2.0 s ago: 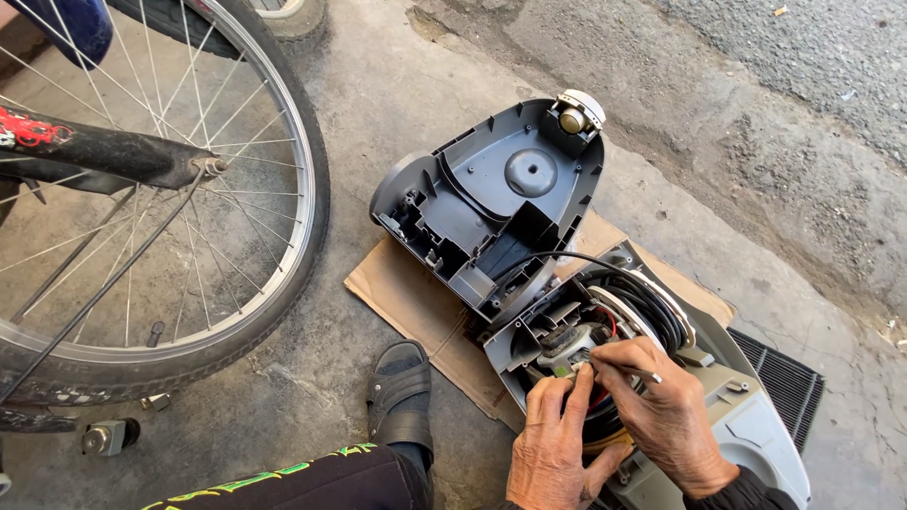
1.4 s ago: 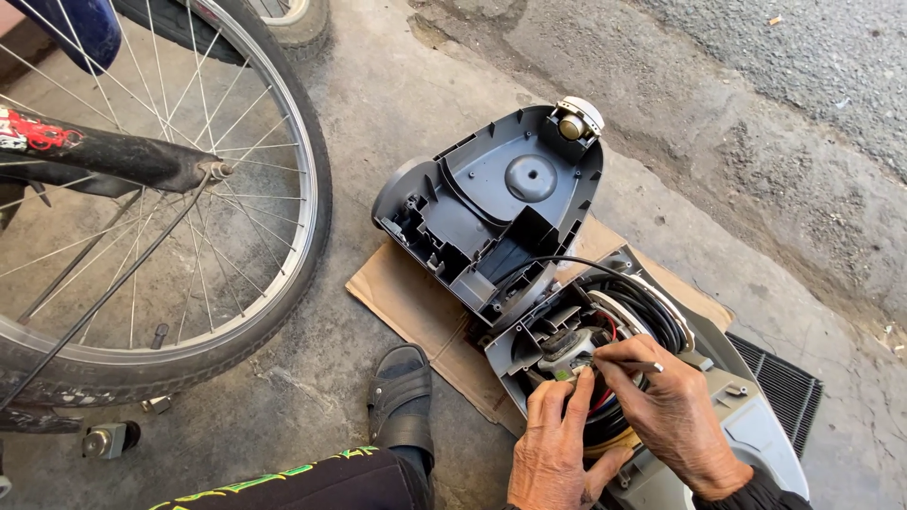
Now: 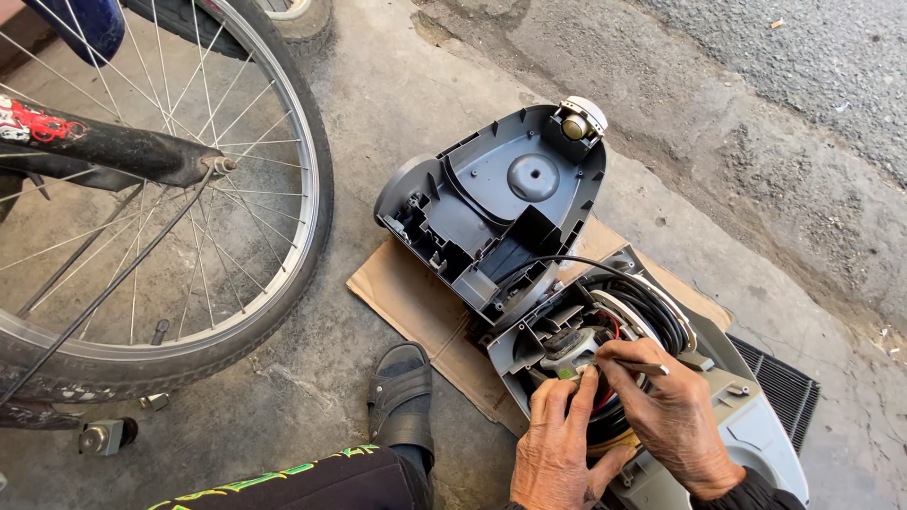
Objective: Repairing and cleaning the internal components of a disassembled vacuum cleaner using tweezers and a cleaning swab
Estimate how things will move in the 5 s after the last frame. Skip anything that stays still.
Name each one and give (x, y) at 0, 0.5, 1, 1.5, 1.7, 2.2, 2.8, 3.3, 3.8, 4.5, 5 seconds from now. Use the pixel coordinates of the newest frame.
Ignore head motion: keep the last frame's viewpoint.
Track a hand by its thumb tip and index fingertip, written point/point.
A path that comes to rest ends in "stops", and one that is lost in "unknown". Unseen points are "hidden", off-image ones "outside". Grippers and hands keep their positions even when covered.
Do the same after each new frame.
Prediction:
metal tweezers: (632, 366) (635, 369) (633, 366) (633, 364) (613, 362) (634, 366) (659, 373) (627, 364) (633, 363) (638, 358) (650, 367)
right hand: (606, 365)/(603, 360) (604, 365)/(601, 361) (604, 366)/(600, 361) (599, 366)/(593, 357) (586, 368)/(582, 357) (606, 365)/(602, 359) (621, 372)/(617, 361) (602, 365)/(599, 358) (605, 364)/(608, 358) (612, 364)/(613, 358) (618, 365)/(620, 367)

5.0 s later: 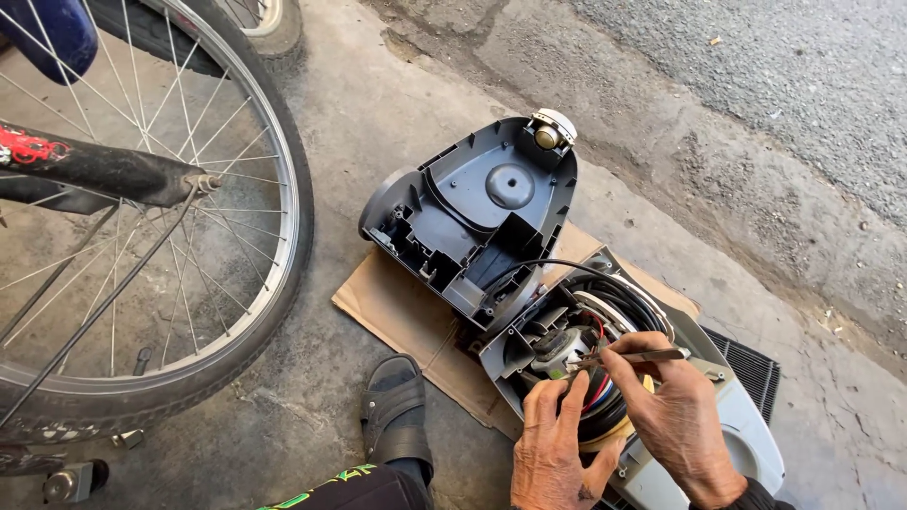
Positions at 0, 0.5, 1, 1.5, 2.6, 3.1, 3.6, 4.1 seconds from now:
metal tweezers: (636, 357) (637, 346) (644, 351) (650, 336) (647, 343) (649, 333) (666, 335) (811, 429)
white tissue swab: (574, 361) (576, 359) (578, 359) (573, 354) (574, 355) (570, 354) (576, 349) (685, 405)
vacuum motor with yellow ring: (588, 385) (587, 385) (589, 385) (588, 384) (587, 386) (585, 385) (590, 385) (613, 387)
left hand: (619, 437)/(582, 373) (618, 437)/(581, 372) (619, 440)/(581, 374) (614, 443)/(581, 377) (610, 444)/(583, 378) (609, 442)/(584, 380) (608, 440)/(582, 376) (638, 418)/(641, 375)
right hand: (608, 357)/(609, 359) (606, 344)/(611, 347) (613, 343)/(620, 348) (624, 327)/(633, 331) (617, 339)/(630, 338) (620, 327)/(633, 331) (645, 325)/(657, 328) (797, 412)/(813, 419)

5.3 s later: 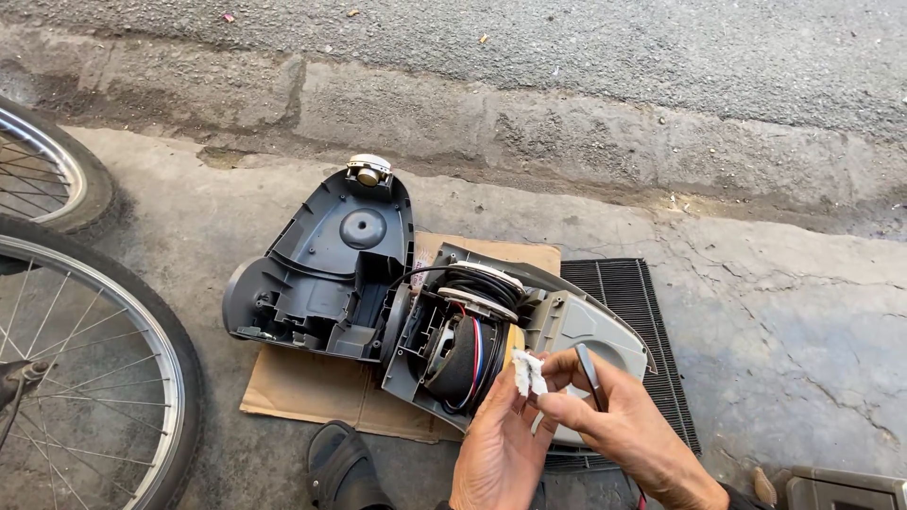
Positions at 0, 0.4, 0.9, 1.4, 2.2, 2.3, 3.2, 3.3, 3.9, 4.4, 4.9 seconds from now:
metal tweezers: (590, 374) (607, 371) (605, 370) (603, 372) (588, 375) (588, 375) (587, 374) (589, 375) (599, 365) (726, 395) (634, 394)
white tissue swab: (529, 373) (525, 375) (539, 371) (536, 373) (533, 373) (532, 373) (528, 369) (521, 372) (492, 359) (576, 395) (577, 399)
left hand: (512, 371)/(531, 356) (508, 376)/(524, 362) (509, 373)/(528, 364) (522, 382)/(530, 382) (511, 381)/(528, 383) (509, 379)/(529, 384) (515, 385)/(524, 380) (502, 380)/(514, 380) (482, 376)/(488, 372) (561, 414)/(562, 416) (562, 412)/(564, 416)
right hand: (543, 396)/(538, 385) (557, 374)/(557, 385) (553, 376)/(549, 373) (555, 375)/(547, 376) (544, 381)/(544, 384) (543, 380)/(543, 388) (543, 380)/(546, 390) (547, 377)/(546, 392) (559, 363)/(557, 367) (712, 402)/(711, 384) (593, 392)/(589, 391)

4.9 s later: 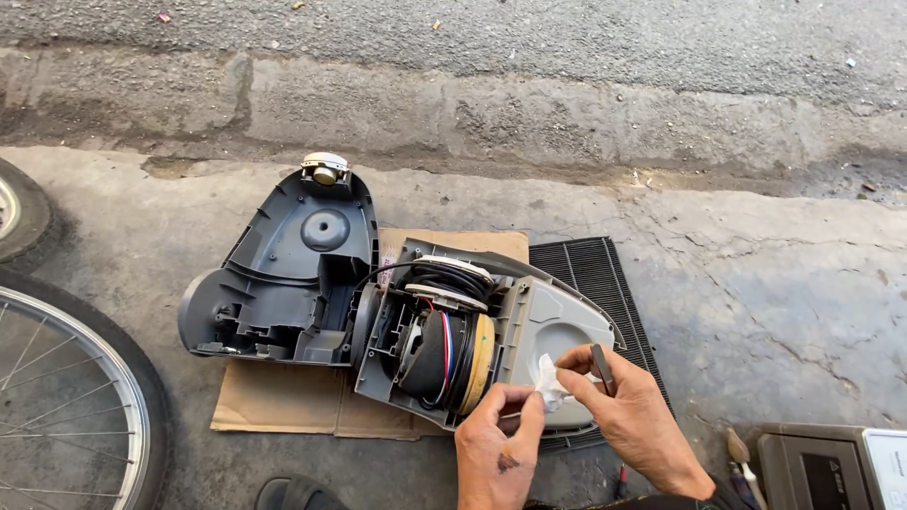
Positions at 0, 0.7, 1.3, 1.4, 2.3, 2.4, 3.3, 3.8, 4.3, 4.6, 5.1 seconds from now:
metal tweezers: (604, 374) (598, 368) (572, 367) (573, 367) (576, 311) (577, 306) (564, 349) (571, 366) (577, 349) (554, 375) (524, 397)
white tissue swab: (550, 384) (529, 370) (507, 377) (506, 375) (461, 336) (445, 334) (417, 343) (404, 337) (415, 339) (415, 349) (412, 364)
left hand: (535, 399)/(538, 402) (512, 387)/(504, 357) (497, 381)/(504, 365) (497, 382)/(503, 365) (442, 329)/(450, 320) (426, 328)/(438, 320) (394, 348)/(407, 330) (375, 360)/(389, 326) (388, 361)/(397, 324) (390, 361)/(398, 325) (398, 367)/(405, 327)
right hand: (564, 376)/(561, 375) (550, 362)/(551, 352) (538, 369)/(522, 363) (525, 386)/(518, 366) (507, 339)/(493, 327) (542, 314)/(519, 310) (579, 294)/(514, 344) (512, 394)/(505, 355) (527, 378)/(525, 352) (506, 397)/(498, 378) (469, 422)/(460, 403)

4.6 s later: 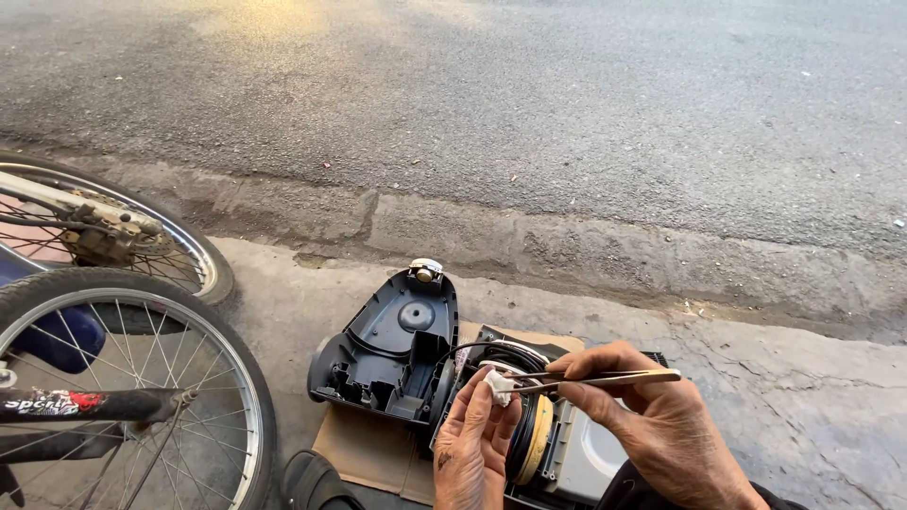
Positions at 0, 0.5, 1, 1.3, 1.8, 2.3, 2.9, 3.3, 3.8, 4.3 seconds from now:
metal tweezers: (595, 380) (577, 393) (552, 370) (513, 387) (475, 366) (516, 346) (533, 359) (523, 373) (510, 386) (503, 397)
white tissue swab: (499, 387) (503, 382) (490, 376) (462, 390) (422, 385) (465, 360) (486, 373) (482, 387) (483, 400) (480, 410)
left hand: (483, 389)/(487, 370) (489, 391)/(493, 371) (483, 391)/(482, 366) (457, 399)/(458, 381) (418, 394)/(418, 382) (480, 453)/(463, 436) (530, 444)/(487, 426) (560, 474)/(504, 439) (557, 467)/(510, 435) (550, 455)/(506, 430)
right hand: (566, 391)/(561, 380) (542, 405)/(537, 394) (519, 386)/(521, 378) (486, 399)/(485, 388) (455, 377)/(451, 372) (498, 354)/(497, 355) (516, 365)/(514, 367) (506, 380)/(504, 383) (496, 393)/(497, 395) (491, 407)/(491, 405)

